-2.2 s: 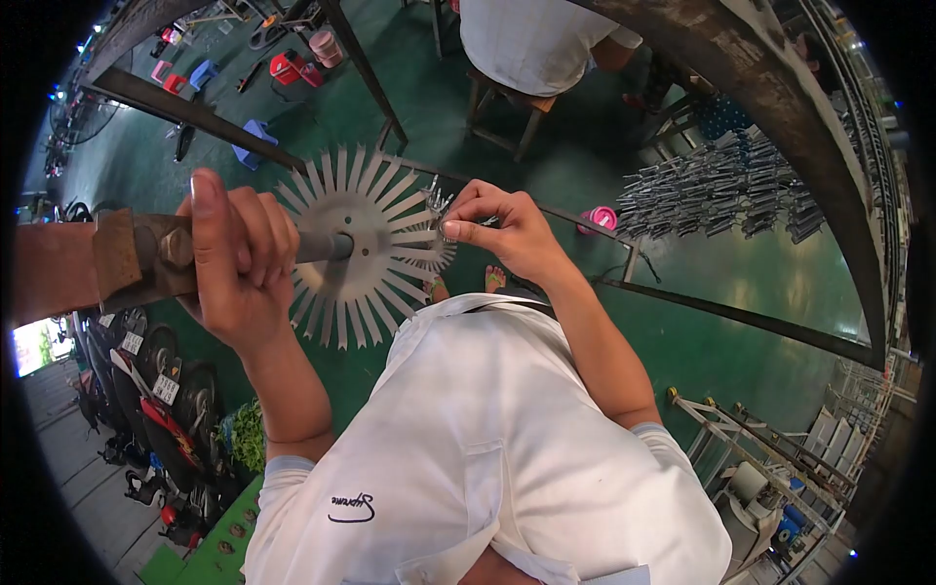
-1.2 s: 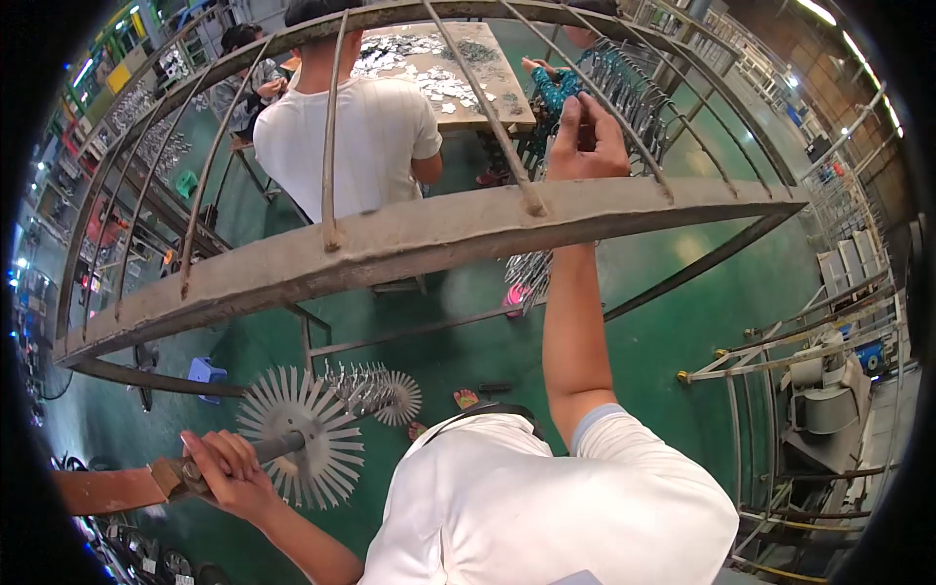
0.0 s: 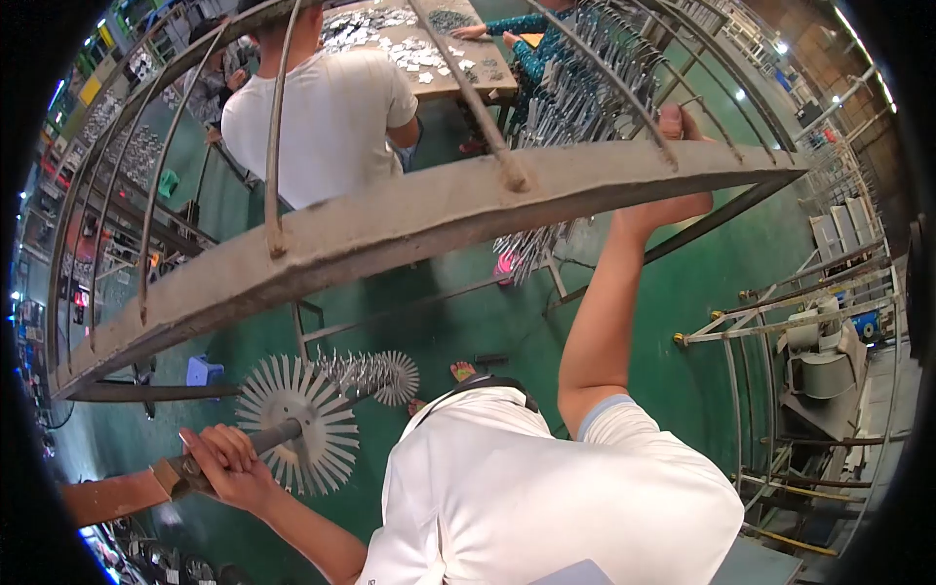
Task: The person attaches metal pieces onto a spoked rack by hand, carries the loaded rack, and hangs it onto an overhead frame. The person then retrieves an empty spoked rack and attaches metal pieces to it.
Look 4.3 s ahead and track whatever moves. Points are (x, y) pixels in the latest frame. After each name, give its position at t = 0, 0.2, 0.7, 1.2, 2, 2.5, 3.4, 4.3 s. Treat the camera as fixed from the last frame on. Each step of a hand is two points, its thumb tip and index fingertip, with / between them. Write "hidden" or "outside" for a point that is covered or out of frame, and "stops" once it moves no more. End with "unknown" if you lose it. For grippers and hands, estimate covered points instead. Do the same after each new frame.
spoked metal rack with copper hook: (295, 427) (296, 428) (297, 431) (294, 429) (276, 437) (277, 434) (297, 422) (306, 425)
string of metal pieces: hidden hidden hidden (561, 269) (373, 398) (359, 392) hidden hidden
right hand: (670, 109)/(673, 114) (668, 112)/(674, 116) (669, 138)/(683, 132) (608, 234)/(613, 224) (388, 388)/(381, 386) (370, 396)/(366, 391) (427, 298)/(428, 291) (637, 70)/(649, 72)

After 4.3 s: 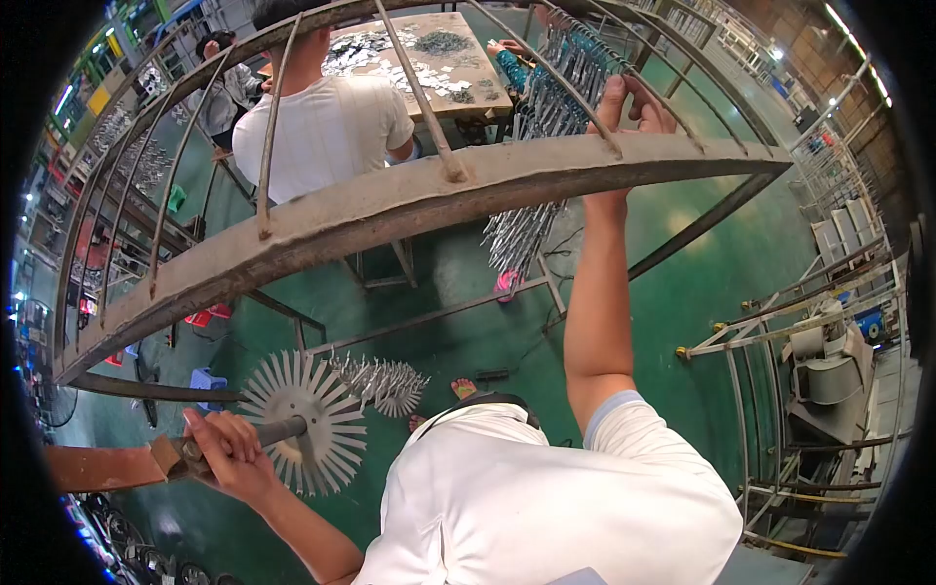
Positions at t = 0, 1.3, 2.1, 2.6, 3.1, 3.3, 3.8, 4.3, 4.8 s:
string of metal pieces: hidden (522, 271) (398, 384) (374, 400) (365, 403) (363, 404) hidden hidden hidden
right hand: (612, 79)/(626, 80) (558, 203)/(568, 201) (408, 371)/(408, 364) (379, 396)/(378, 390) (371, 403)/(368, 397) (369, 400)/(364, 393) (520, 213)/(530, 205) (619, 78)/(632, 77) (620, 81)/(631, 84)

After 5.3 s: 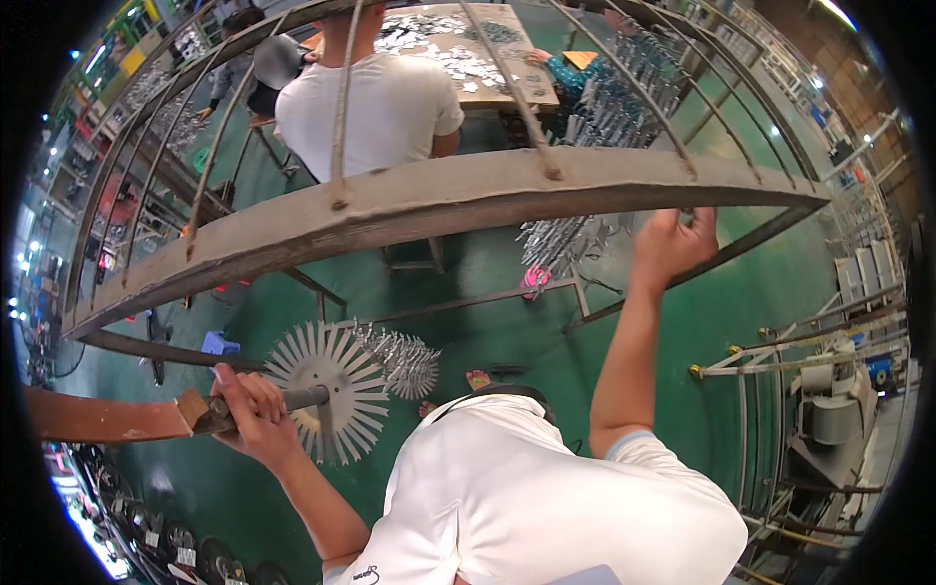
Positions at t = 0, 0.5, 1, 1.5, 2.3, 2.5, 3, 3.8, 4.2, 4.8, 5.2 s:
spoked metal rack with copper hook: (323, 393) (314, 394) (305, 396) (320, 399) (323, 412) (319, 414) (323, 408) (329, 408) (333, 408) stops
string of metal pieces: (603, 249) (537, 283) (524, 183) (489, 122) (485, 139) (481, 135) (484, 129) (482, 138) (482, 130) (469, 127) (470, 127)
left hand: (217, 373)/(246, 410) (246, 375)/(262, 410) (243, 379)/(264, 407) (238, 393)/(264, 413) (239, 416)/(251, 414) (232, 415)/(257, 424) (240, 424)/(270, 438) (239, 411)/(274, 427) (240, 410)/(274, 425) (244, 405)/(275, 420) (250, 405)/(279, 417)
right hand: (679, 174)/(678, 172) (580, 231)/(586, 227) (544, 143)/(548, 141) (504, 66)/(511, 65) (497, 64)/(502, 62) (495, 65)/(499, 62) (489, 61)/(496, 59) (492, 63)/(498, 60) (483, 64)/(490, 59) (476, 64)/(482, 60) (473, 63)/(480, 60)

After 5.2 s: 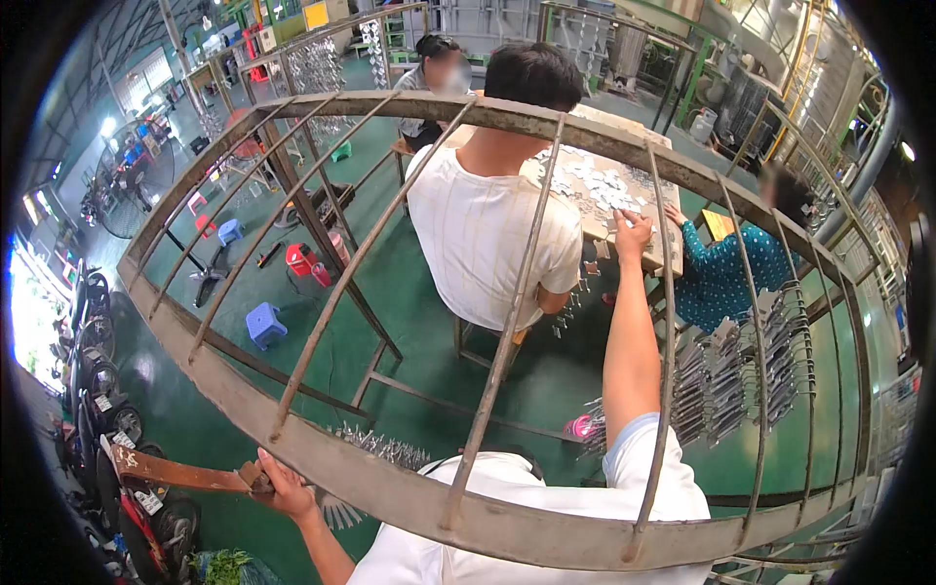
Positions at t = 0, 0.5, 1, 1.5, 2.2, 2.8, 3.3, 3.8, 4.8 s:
spoked metal rack with copper hook: (333, 497) (331, 502) (332, 505) (334, 509) (335, 510) (333, 512) (333, 513) (328, 505) (309, 475)
string of metal pieces: (586, 279) (584, 283) (572, 288) (574, 292) (577, 278) (581, 273) (581, 258) hidden hidden
left hand: (258, 454)/(278, 477) (257, 457)/(279, 480) (257, 460)/(278, 482) (261, 460)/(281, 482) (264, 464)/(274, 466) (268, 466)/(272, 466) (270, 465)/(274, 463) (273, 457)/(273, 452) (250, 429)/(258, 460)
right hand: (617, 214)/(625, 211) (613, 211)/(621, 208) (611, 210)/(620, 207) (610, 209)/(618, 205) (610, 209)/(617, 205) (612, 208)/(620, 204) (610, 204)/(618, 201) (619, 201)/(625, 199) (791, 421)/(801, 422)

